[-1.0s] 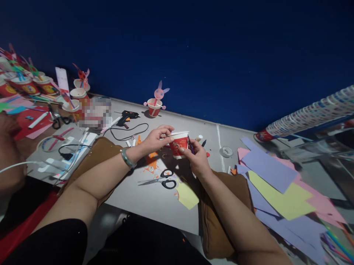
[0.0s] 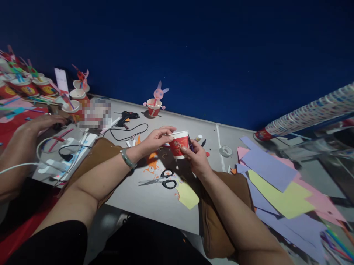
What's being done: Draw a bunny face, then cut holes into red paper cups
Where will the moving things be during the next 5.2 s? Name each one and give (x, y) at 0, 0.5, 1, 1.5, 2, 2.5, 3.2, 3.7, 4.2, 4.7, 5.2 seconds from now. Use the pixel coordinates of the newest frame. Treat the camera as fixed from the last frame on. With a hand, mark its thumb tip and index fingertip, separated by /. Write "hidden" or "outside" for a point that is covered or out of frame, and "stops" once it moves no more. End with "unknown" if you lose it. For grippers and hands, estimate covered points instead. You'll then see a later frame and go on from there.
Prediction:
red paper cup: (180, 144) (179, 144) (180, 145) (181, 143) (183, 138) (175, 130) (176, 136) (179, 143) (180, 145) (180, 145) (174, 143)
black thread snips: (191, 144) (191, 147) (191, 146) (193, 146) (196, 148) (196, 142) (186, 148) (184, 155) (183, 156) (183, 155) (188, 151)
left hand: (174, 138)/(172, 142) (172, 141)/(169, 141) (175, 140)/(172, 140) (176, 141)/(171, 140) (181, 148)/(180, 134) (173, 141)/(172, 119) (175, 144)/(178, 130) (177, 149)/(183, 138) (179, 153)/(183, 140) (179, 154)/(183, 139) (175, 146)/(178, 133)
right hand: (181, 147)/(183, 142) (178, 148)/(183, 141) (180, 148)/(181, 143) (181, 148)/(184, 140) (179, 151)/(187, 141) (195, 143)/(192, 141) (184, 150)/(182, 144) (184, 156)/(183, 154) (184, 159)/(183, 158) (185, 158)/(186, 158) (188, 155)/(189, 152)

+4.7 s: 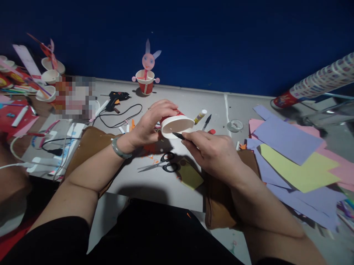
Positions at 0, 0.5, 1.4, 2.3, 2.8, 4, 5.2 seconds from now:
red paper cup: (176, 125) (169, 125) (176, 134) (176, 133) (175, 131) (169, 120) (165, 140)
black thread snips: (182, 138) (188, 132) (186, 139) (186, 139) (186, 138) (193, 131) (185, 126)
left hand: (176, 137)/(179, 118) (171, 128)/(172, 110) (171, 127)/(178, 123) (173, 130)/(179, 123) (172, 131)/(178, 120) (172, 128)/(167, 109) (175, 131)/(171, 126)
right hand: (185, 141)/(186, 140) (187, 137)/(189, 132) (188, 144)/(193, 144) (189, 143)/(194, 144) (189, 141)/(194, 145) (187, 136)/(191, 126) (176, 130)/(180, 135)

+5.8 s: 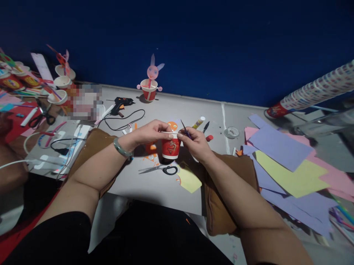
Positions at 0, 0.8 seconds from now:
left hand: (176, 138)/(170, 139) (176, 127)/(167, 135)

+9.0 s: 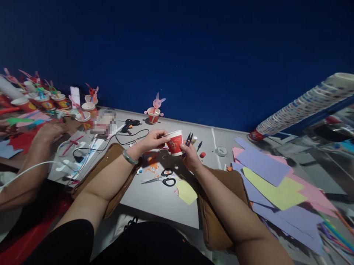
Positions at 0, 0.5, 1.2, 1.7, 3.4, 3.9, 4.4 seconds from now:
left hand: (171, 139)/(166, 142) (169, 137)/(165, 142) (169, 139)/(164, 141) (169, 136)/(164, 141) (169, 138)/(164, 143) (170, 139)/(165, 141) (165, 136)/(166, 139)

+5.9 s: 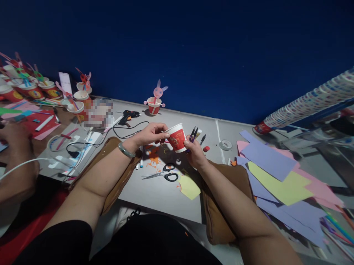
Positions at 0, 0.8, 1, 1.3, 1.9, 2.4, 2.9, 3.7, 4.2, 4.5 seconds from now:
red paper cup: (177, 138) (179, 137) (179, 137) (176, 138) (180, 135) (180, 135) (178, 135) (177, 138) (175, 134) (171, 130)
black thread snips: hidden (192, 133) (192, 133) (194, 135) (198, 138) (191, 142) (192, 144) (190, 145) (190, 143) (191, 142)
left hand: (172, 135)/(166, 136) (171, 136)/(167, 136) (170, 137)/(169, 134) (167, 122)/(167, 130) (172, 131)/(172, 128) (181, 146)/(176, 128) (177, 144)/(175, 128) (175, 150)/(176, 131) (178, 146)/(174, 127) (176, 139)/(169, 123)

